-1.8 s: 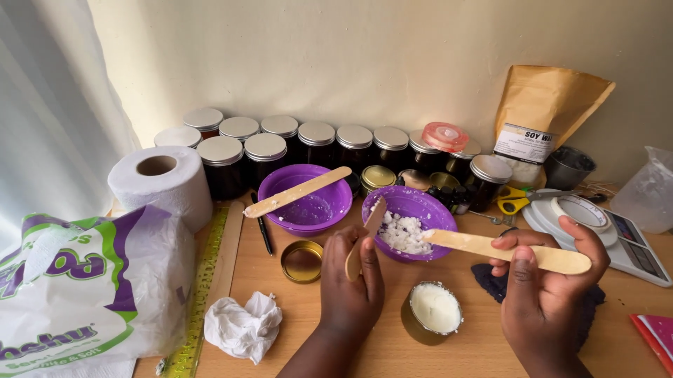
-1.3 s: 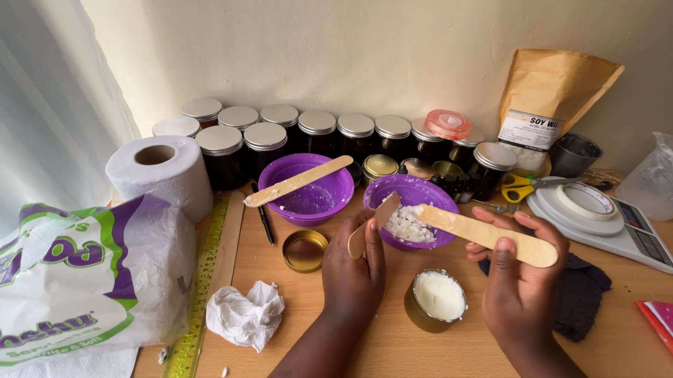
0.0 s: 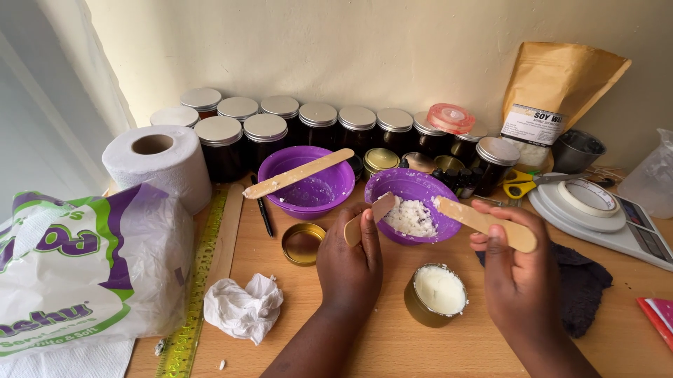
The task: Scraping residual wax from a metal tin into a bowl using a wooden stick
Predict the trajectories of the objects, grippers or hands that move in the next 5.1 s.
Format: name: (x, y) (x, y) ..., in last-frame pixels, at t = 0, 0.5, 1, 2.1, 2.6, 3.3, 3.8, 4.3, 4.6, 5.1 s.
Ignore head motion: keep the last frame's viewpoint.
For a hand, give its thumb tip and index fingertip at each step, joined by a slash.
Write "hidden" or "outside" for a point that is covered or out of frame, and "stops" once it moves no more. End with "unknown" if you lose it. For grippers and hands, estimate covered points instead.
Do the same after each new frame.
light wooden stick with waxy tip: (485, 224) (509, 220) (562, 251) (524, 252) (546, 259) (548, 284) (533, 282) (531, 268) (520, 268) (551, 275)
darker wooden stick: (369, 218) (373, 219) (378, 218) (391, 224) (384, 224) stops
gold metal tin of white wax: (436, 295) (436, 295) (436, 295) (436, 295) (436, 295) (439, 311) stops
left hand: (366, 215)/(372, 214) (370, 219)/(374, 210) (371, 211)/(379, 216) (424, 248)/(409, 239) (470, 342)/(406, 257) (459, 347)/(422, 267) (455, 346)/(437, 285) (458, 348)/(438, 287) (459, 352)/(435, 285) (455, 356)/(419, 256)
right hand: (496, 231)/(494, 216) (528, 221)/(522, 210) (647, 226)/(617, 216) (564, 230)/(544, 224) (597, 233)/(592, 217) (603, 265)/(586, 260) (579, 253)/(569, 252) (599, 222)/(579, 230) (582, 218)/(566, 225) (631, 227)/(611, 234)

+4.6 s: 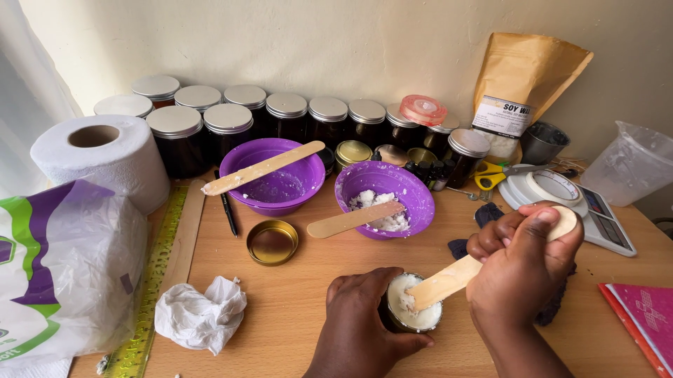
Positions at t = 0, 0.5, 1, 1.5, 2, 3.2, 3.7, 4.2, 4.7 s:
light wooden stick with waxy tip: (490, 259) (520, 266) (523, 280) (516, 265) (498, 260) (543, 264) (498, 260) (525, 276) (503, 263)
left hand: (431, 348)/(407, 280) (427, 352)/(391, 251) (424, 345)/(405, 282) (427, 346)/(409, 286) (428, 353)/(412, 287) (428, 346)/(406, 281) (428, 350)/(408, 279) (429, 355)/(388, 253) (424, 344)/(397, 270)
right hand: (550, 207)/(535, 214) (598, 215)/(578, 222) (587, 255)/(567, 252) (589, 225)/(567, 227) (559, 211)/(536, 221) (621, 219)/(598, 227) (552, 215)/(539, 219) (595, 250)/(569, 244) (569, 220)/(549, 225)

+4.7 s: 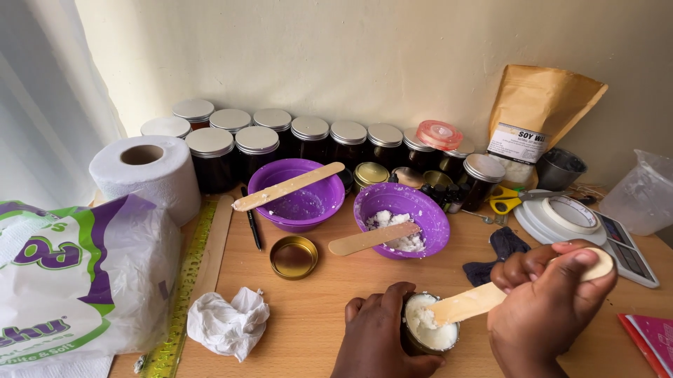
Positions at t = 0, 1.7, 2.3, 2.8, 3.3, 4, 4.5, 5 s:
light wooden stick with waxy tip: (517, 289) (481, 272) (481, 272) (481, 272) (483, 273) (506, 291) (507, 279) (531, 293)
left hand: (439, 365)/(414, 291) (445, 358)/(408, 280) (443, 356)/(409, 281) (441, 357)/(411, 289) (427, 357)/(400, 273) (427, 351)/(412, 293) (424, 359)/(419, 284) (435, 355)/(392, 267)

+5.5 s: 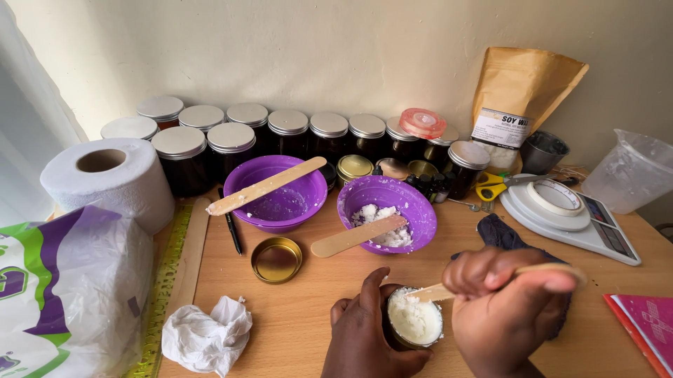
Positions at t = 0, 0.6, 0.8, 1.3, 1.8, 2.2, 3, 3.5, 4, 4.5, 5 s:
light wooden stick with waxy tip: (494, 285) (494, 278) (519, 288) (517, 282) (530, 275) (513, 286) (478, 266) (519, 284) (504, 288) (501, 267) (481, 274)
left hand: (427, 358)/(389, 271) (407, 354)/(381, 259) (429, 362)/(381, 263) (426, 350)/(389, 270) (430, 360)/(390, 271) (429, 356)/(394, 279) (430, 356)/(397, 281) (425, 368)/(397, 269) (426, 358)/(395, 277) (430, 358)/(397, 280) (425, 361)/(392, 273)
right hand: (568, 281)/(497, 281) (577, 249)/(506, 273) (617, 285)/(525, 290) (602, 272)/(521, 275) (639, 250)/(546, 263) (586, 277)/(512, 281) (547, 218)/(494, 246) (614, 265)/(524, 279) (570, 275)/(502, 282) (578, 242)/(508, 253) (543, 242)/(484, 270)

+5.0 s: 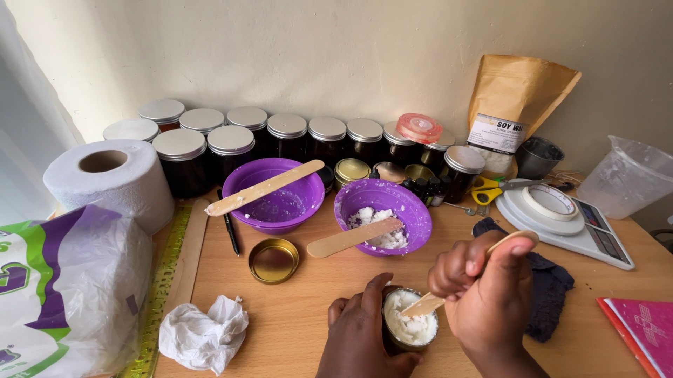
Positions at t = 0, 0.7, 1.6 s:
light wooden stick with waxy tip: (469, 275) (516, 283) (510, 274)
left hand: (418, 363)/(386, 276) (419, 359)/(384, 270) outside/(387, 277)
right hand: (529, 244)/(474, 272) (600, 266)/(525, 276) (572, 235)/(517, 256)

